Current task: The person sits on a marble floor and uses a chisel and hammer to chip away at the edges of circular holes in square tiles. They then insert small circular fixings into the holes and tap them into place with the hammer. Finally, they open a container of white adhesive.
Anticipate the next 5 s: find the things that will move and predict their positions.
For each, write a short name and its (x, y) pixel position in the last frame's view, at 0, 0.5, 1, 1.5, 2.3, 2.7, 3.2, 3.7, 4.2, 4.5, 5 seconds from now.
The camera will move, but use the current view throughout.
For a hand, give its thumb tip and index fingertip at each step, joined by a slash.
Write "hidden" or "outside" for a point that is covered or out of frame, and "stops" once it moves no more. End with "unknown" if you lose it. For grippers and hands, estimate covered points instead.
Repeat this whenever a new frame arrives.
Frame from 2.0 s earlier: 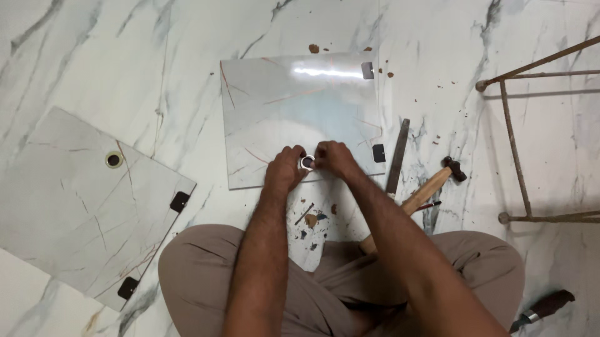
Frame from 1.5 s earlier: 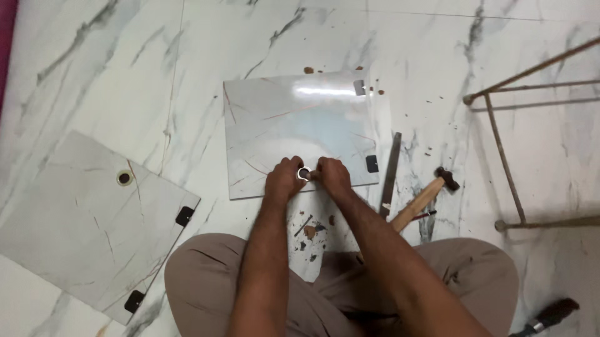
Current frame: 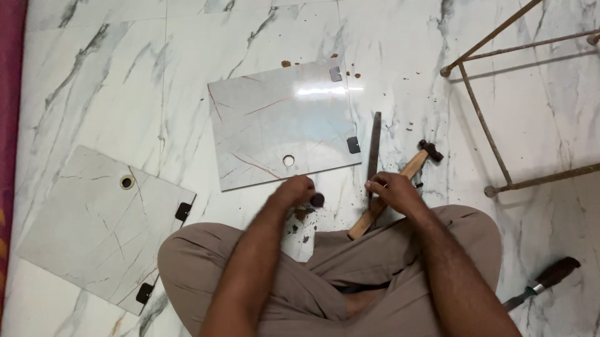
grey square tile panel with hole and black hinges: (284, 124) (280, 127) (282, 112) (276, 96) (265, 121) (284, 118) (291, 118) (298, 119) (295, 123) (294, 124) (288, 126)
flat metal file: (374, 157) (369, 151) (371, 149) (367, 152) (358, 154) (360, 195) (295, 218) (276, 198) (277, 206) (273, 202) (276, 213)
left hand: (313, 192)/(312, 192) (236, 165)/(212, 172) (229, 137)/(209, 150) (232, 89)/(201, 84) (232, 121)/(199, 108) (246, 117)/(218, 99) (258, 115)/(229, 98) (272, 121)/(243, 107) (269, 122)/(238, 105) (268, 121)/(242, 103) (262, 119)/(238, 99)
right hand: (367, 186)/(371, 186) (347, 187)/(355, 162) (347, 193)/(355, 163) (357, 177)/(372, 154) (363, 171)/(359, 169) (365, 216)/(360, 206) (308, 237)/(302, 208) (274, 204)/(273, 181) (279, 215)/(279, 196) (272, 209)/(275, 188) (273, 207)/(270, 200)

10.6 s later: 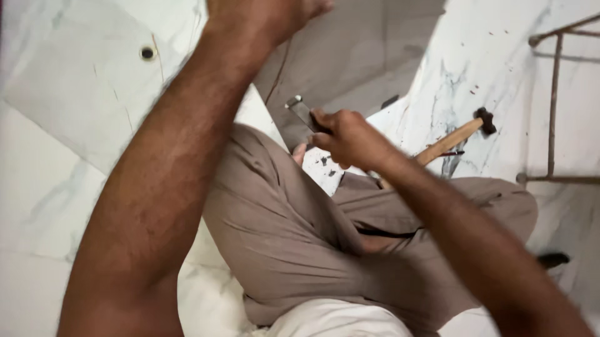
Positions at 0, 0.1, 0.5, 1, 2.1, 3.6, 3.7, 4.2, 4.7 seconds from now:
grey square tile panel with hole and black hinges: hidden hidden (356, 46) (362, 57) (372, 60) (360, 44) (360, 40) (366, 42) (369, 51)
flat metal file: (312, 120) (334, 139) (340, 149) (319, 152) (319, 135) (297, 126) (289, 126) (295, 134) (433, 180)
right hand: (312, 144)/(312, 124) (329, 158)/(329, 125) (339, 173)/(328, 144) (317, 162)/(304, 162) (323, 164)/(315, 133) (346, 163)/(329, 127) (323, 153)/(326, 133) (315, 142)/(317, 151) (432, 192)/(429, 173)

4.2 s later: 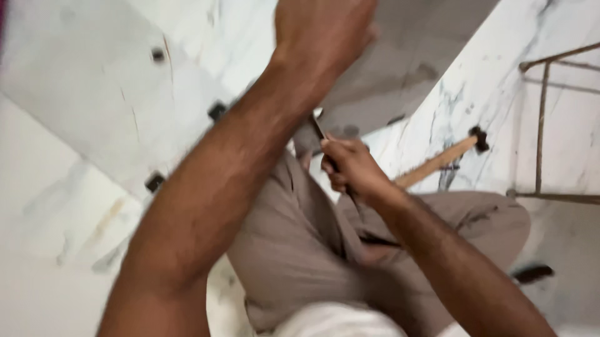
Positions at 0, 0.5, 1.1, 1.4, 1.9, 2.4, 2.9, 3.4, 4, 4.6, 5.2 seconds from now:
grey square tile panel with hole and black hinges: (394, 56) (383, 64) (379, 70) (381, 71) (383, 67) (384, 65) (382, 65) (385, 64) (390, 65) (390, 55) (395, 49)
small round metal-rimmed fitting: (370, 152) (370, 152) (376, 160) (357, 150) (334, 130) (332, 124) (331, 123) (328, 121) (325, 120) (323, 117) (322, 110)
flat metal file: (322, 139) (442, 192) (444, 186) stops
left hand: (372, 37)/(348, 13) (370, 41)/outside (372, 47)/(340, 12) (372, 45)/(340, 11) (375, 44)/(343, 9) (376, 40)/outside (376, 39)/outside (377, 40)/outside (384, 35)/(358, 0) (382, 33)/(353, 2) (388, 27)/(356, 0)
right hand: (328, 148)/(327, 158) (433, 205)/(431, 185) (363, 162)/(369, 156) (345, 157)/(345, 152) (314, 142)/(323, 126) (323, 127)/(328, 115) (323, 122)/(333, 116) (321, 120)/(329, 119) (317, 119)/(331, 124) (312, 123)/(330, 126) (315, 113)/(328, 117)

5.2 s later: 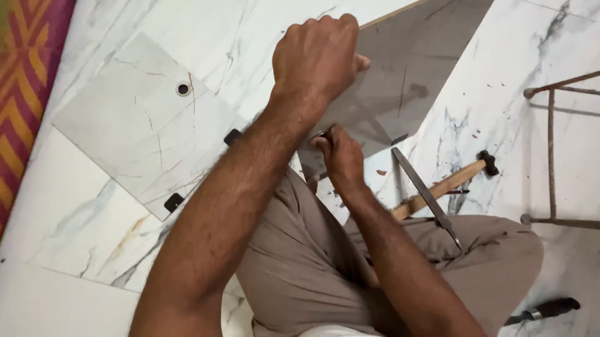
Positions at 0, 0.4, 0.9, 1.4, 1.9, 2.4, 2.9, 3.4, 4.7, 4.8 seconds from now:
grey square tile panel with hole and black hinges: (382, 84) (385, 77) (311, 74) (319, 83) (309, 79) stops
small round metal-rimmed fitting: (321, 137) (323, 132) (328, 116) (328, 123) (323, 123) (323, 118) (323, 121) (322, 122) hidden hidden
wooden-handled ball-peen hammer: (450, 183) (450, 183) (450, 183) (450, 183) (413, 194) (425, 191) (491, 118) (329, 60) (319, 78) (321, 75)
left hand: (369, 66)/(341, 47) (373, 45)/(343, 30) (256, 82)/(243, 89) (265, 111)/(257, 115) (321, 130)/(321, 114) (320, 128)/(320, 111) (321, 131)/(318, 118) (319, 129)/(317, 118) (313, 123)/(321, 112) (312, 121)/(320, 112)
right hand: (315, 141)/(327, 144) (298, 151)/(321, 130) (337, 139)/(333, 120) (345, 145)/(339, 127) (428, 199)/(427, 187) (434, 180)/(477, 166) (493, 117)/(507, 107) (338, 63)/(341, 74) (322, 79)/(325, 88) (322, 80)/(325, 88)

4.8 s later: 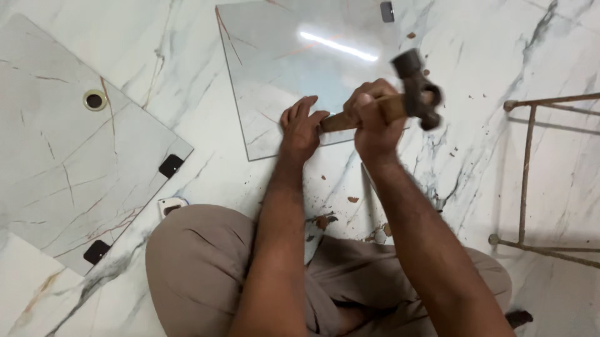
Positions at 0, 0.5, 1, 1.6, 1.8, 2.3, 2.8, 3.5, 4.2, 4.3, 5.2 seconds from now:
grey square tile panel with hole and black hinges: (314, 72) (314, 72) (314, 72) (314, 72) (314, 72) (314, 72) (314, 72) (319, 61) (399, 62) (407, 67) (423, 66)
wooden-handled ball-peen hammer: (384, 109) (399, 100) (398, 86) (390, 108) (395, 114) (408, 96) (440, 176) (454, 192) stops
left hand: (317, 124)/(327, 114) (328, 129)/(326, 117) (322, 121)/(324, 107) (317, 119)/(326, 102) (322, 117)/(328, 110) (325, 126)/(326, 113) (326, 135)/(330, 109) (258, 101)/(238, 110) (461, 114)/(433, 45) (469, 119)/(443, 49) (487, 121)/(481, 53)
right hand: (364, 99)/(366, 109) (385, 84)/(387, 97) (376, 71)/(379, 82) (370, 90)/(374, 102) (378, 92)/(381, 103) (393, 80)/(396, 91) (403, 162)/(415, 158) (375, 123)/(398, 102) (376, 166)/(386, 128) (374, 164)/(394, 127) (372, 158)/(394, 134)

